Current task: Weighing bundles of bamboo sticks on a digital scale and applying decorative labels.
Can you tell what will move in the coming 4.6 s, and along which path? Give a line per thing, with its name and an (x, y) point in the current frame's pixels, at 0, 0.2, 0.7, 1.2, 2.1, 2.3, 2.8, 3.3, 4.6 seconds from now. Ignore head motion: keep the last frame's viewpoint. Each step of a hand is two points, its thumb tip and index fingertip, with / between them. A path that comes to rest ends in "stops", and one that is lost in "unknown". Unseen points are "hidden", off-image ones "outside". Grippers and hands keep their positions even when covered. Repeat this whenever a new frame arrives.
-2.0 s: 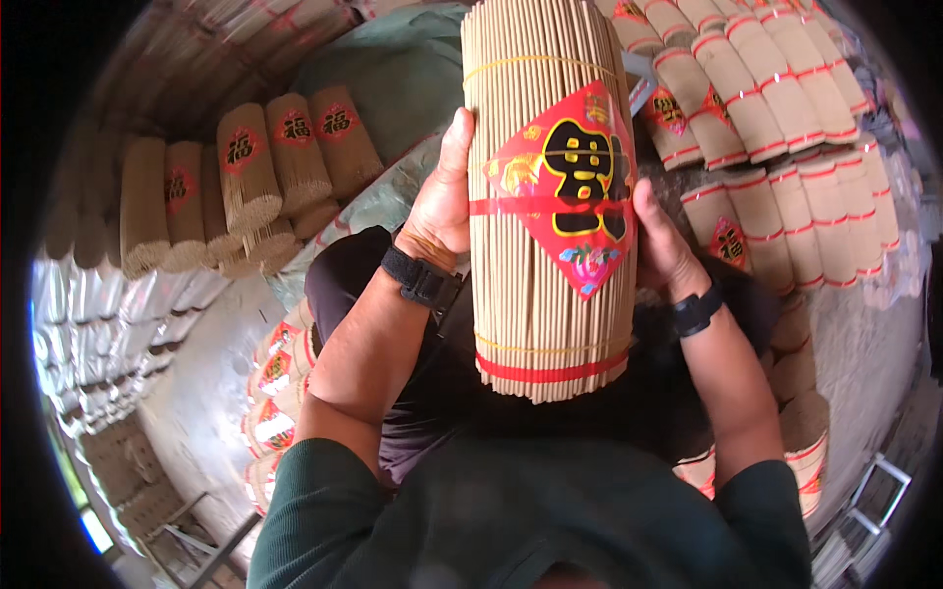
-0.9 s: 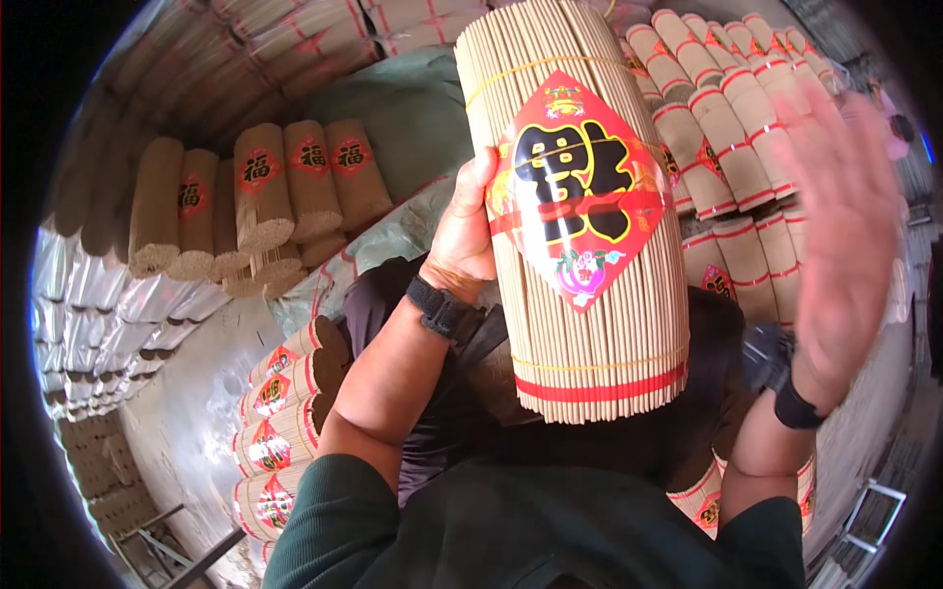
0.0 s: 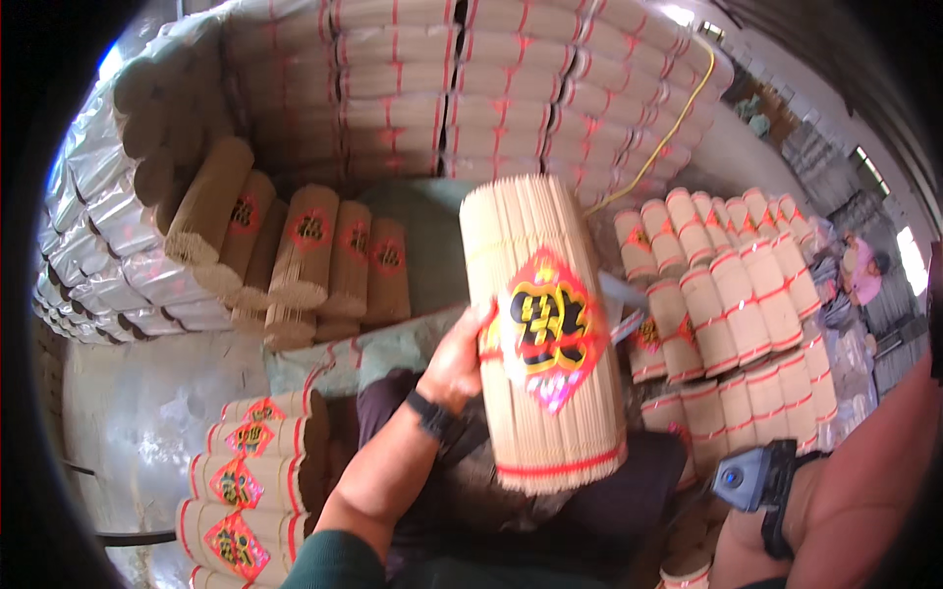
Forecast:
bamboo stick bundle with red straps and a red label: (542, 331) (539, 339) (578, 331) (592, 369) (571, 409) (570, 393) (562, 377) stops
left hand: (486, 302)/(525, 295) (487, 328)/(523, 313) (509, 311)/(549, 305) (554, 344)/(580, 336) (567, 372)/(559, 381) (563, 356)/(558, 369) (556, 342)/(552, 357) (562, 348)/(556, 364) (565, 365)/(554, 370)

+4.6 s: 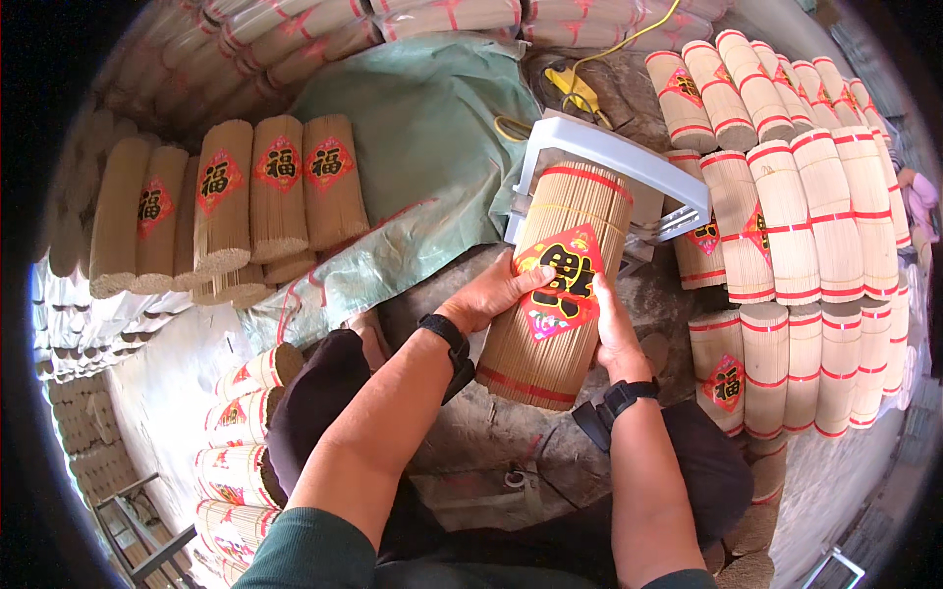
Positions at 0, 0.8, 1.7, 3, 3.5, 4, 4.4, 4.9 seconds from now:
bamboo stick bundle with red straps and a red label: (557, 284) (559, 296) (241, 443) (193, 578) outside outside outside outside
left hand: (553, 270)/(548, 263) (557, 282)/(548, 270) (192, 437)/(288, 396) (172, 550)/(150, 529) (186, 586)/(170, 569) outside outside outside
right hand: (598, 273)/(581, 271) (608, 288)/(584, 284) (492, 541)/(497, 451) (433, 477)/(444, 422) (428, 411)/(439, 372) (420, 379)/(434, 350) (421, 354)/(430, 334) (434, 364)/(432, 348)

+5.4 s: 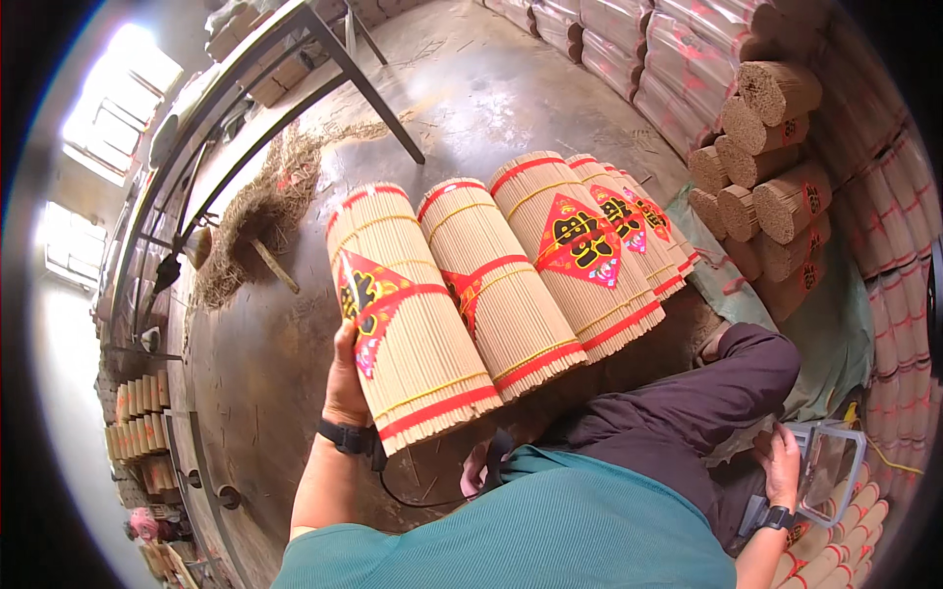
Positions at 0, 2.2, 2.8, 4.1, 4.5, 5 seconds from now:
bamboo stick bundle with yellow bands and a red label: (793, 200) (793, 200) (792, 202) (851, 257) (868, 353) (783, 473)
left hand: (347, 321)/(393, 312) (893, 163)/(889, 176) (791, 194)/(769, 171) (854, 276)/(843, 227) (878, 370)/(869, 325) (795, 487)/(778, 452)

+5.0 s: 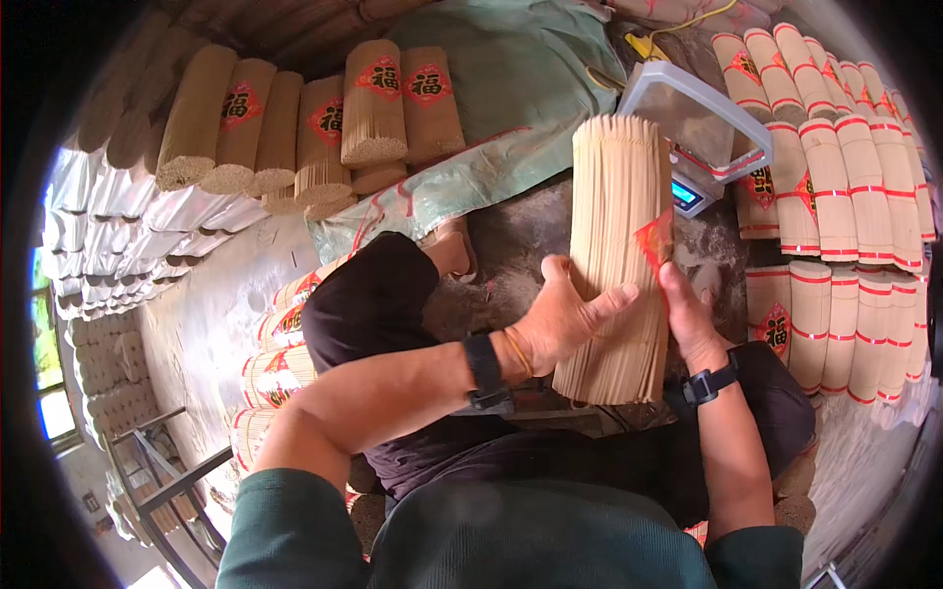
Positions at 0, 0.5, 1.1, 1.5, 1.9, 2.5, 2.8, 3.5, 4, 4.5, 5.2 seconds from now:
bamboo stick bundle with yellow bands and a red label: (617, 262) (583, 273) (577, 276) (570, 280) (572, 282) (577, 282) (584, 286) (574, 286) (576, 281) (578, 285) (607, 250)
left hand: (629, 287)/(576, 267) (583, 266)/(576, 267) (571, 244)/(557, 249) (573, 234)/(559, 249) (579, 233)/(561, 245) (577, 235)/(561, 252) (578, 239)/(564, 255) (579, 234)/(565, 249) (572, 233)/(550, 250) (588, 251)/(580, 255) (598, 289)/(610, 232)
right hand: (669, 260)/(638, 249) (591, 283)/(621, 260) (621, 238)/(615, 254) (631, 247)/(608, 267) (629, 244)/(608, 256) (627, 245)/(606, 258) (634, 245)/(610, 261) (637, 251)/(610, 269) (633, 251)/(605, 265) (617, 245)/(610, 262) (620, 293)/(645, 230)

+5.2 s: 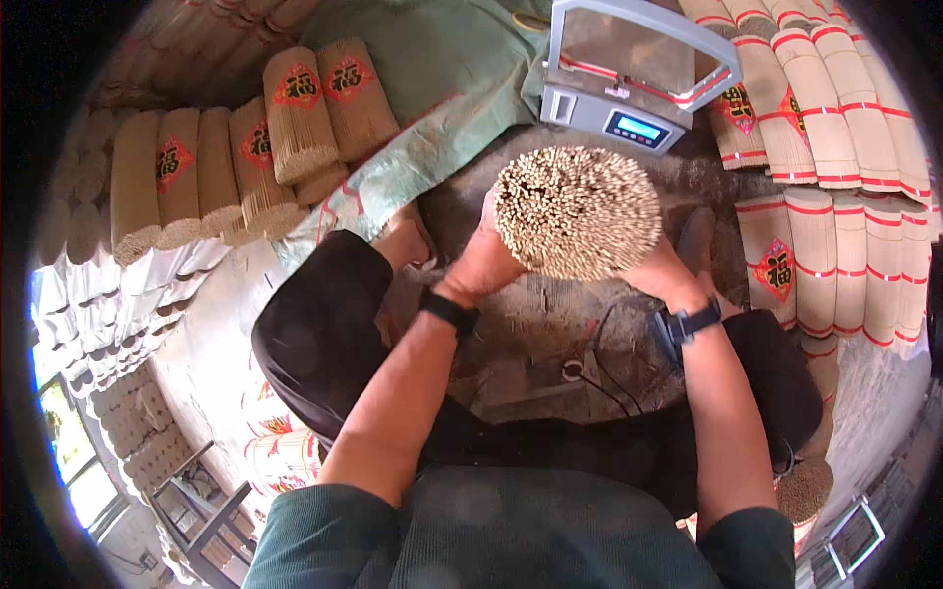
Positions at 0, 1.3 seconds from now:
bamboo stick bundle with yellow bands and a red label: (575, 215) (550, 226)
left hand: (564, 264)/(566, 198) (388, 193)/(387, 131)
right hand: (588, 267)/(608, 189) (499, 190)/(530, 139)

